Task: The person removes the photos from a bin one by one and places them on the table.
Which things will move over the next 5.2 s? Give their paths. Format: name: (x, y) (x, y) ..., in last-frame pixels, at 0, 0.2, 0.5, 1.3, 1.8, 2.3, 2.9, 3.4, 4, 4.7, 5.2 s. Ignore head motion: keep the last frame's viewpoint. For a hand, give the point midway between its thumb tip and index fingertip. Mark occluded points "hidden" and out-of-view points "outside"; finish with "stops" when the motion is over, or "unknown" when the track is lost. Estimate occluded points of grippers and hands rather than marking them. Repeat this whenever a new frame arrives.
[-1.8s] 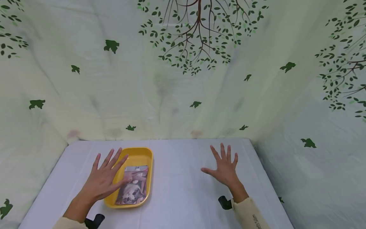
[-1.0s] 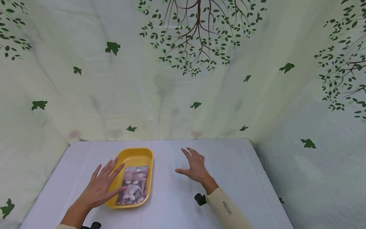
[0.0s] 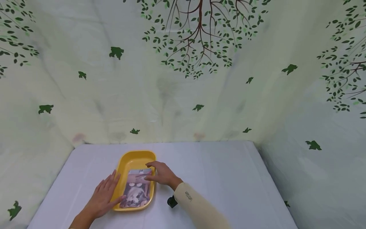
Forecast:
pinkish-brown puppy photo: (136, 190) (136, 190) (136, 190) (136, 191) (135, 191) (134, 192) (132, 192) (133, 188) (143, 175) (171, 163) (170, 170)
right hand: (139, 171) (136, 171) (133, 166) (129, 173) (129, 176) (126, 176) (125, 179) (128, 173) (143, 159) (168, 149) (168, 158)

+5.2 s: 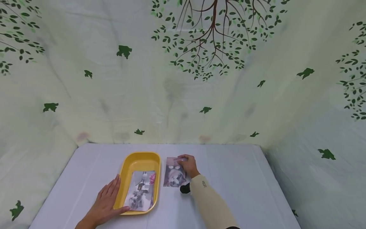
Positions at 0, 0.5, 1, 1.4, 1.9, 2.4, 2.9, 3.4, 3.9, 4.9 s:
right hand: (172, 160) (173, 159) (172, 153) (148, 164) (130, 174) (133, 171) (133, 175) stops

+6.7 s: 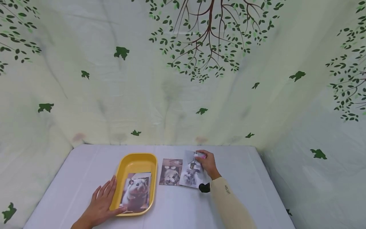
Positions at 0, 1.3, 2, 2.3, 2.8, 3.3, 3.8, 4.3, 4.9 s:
right hand: (190, 155) (184, 154) (140, 170) (130, 175) (125, 178) (126, 181) (124, 181) (127, 179) (128, 174)

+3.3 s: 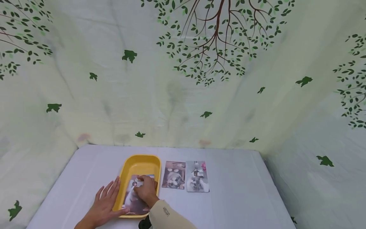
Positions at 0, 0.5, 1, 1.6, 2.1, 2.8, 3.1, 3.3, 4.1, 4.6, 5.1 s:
hamster photo: (138, 195) (139, 195) (137, 195) (136, 191) (152, 174) (190, 168) (208, 172) (219, 174) (223, 177) stops
right hand: (130, 182) (128, 182) (131, 180) (132, 175) (155, 159) (189, 154) (206, 158) (216, 160) (220, 165) (220, 163) (200, 163)

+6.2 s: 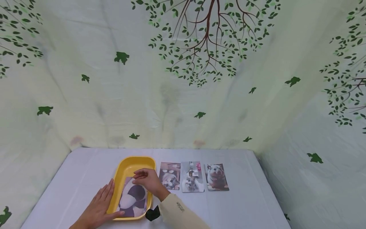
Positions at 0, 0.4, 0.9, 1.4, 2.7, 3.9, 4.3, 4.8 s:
panda photo: (133, 197) (133, 197) (133, 198) (133, 199) (132, 199) (130, 198) (134, 192) (150, 174)
right hand: (128, 178) (127, 177) (126, 180) (124, 180) (126, 178) (127, 178) (135, 172) (155, 158)

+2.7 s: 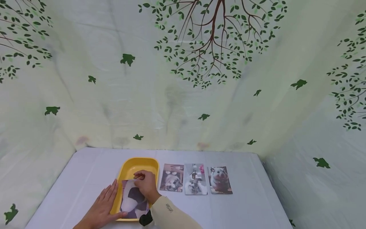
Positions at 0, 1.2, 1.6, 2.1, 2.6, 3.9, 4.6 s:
panda photo: (135, 199) (134, 198) (137, 192) (154, 175) (185, 174) (247, 186) (244, 186)
right hand: (129, 178) (130, 178) (138, 173) (159, 158) (188, 158) (243, 170) (243, 168)

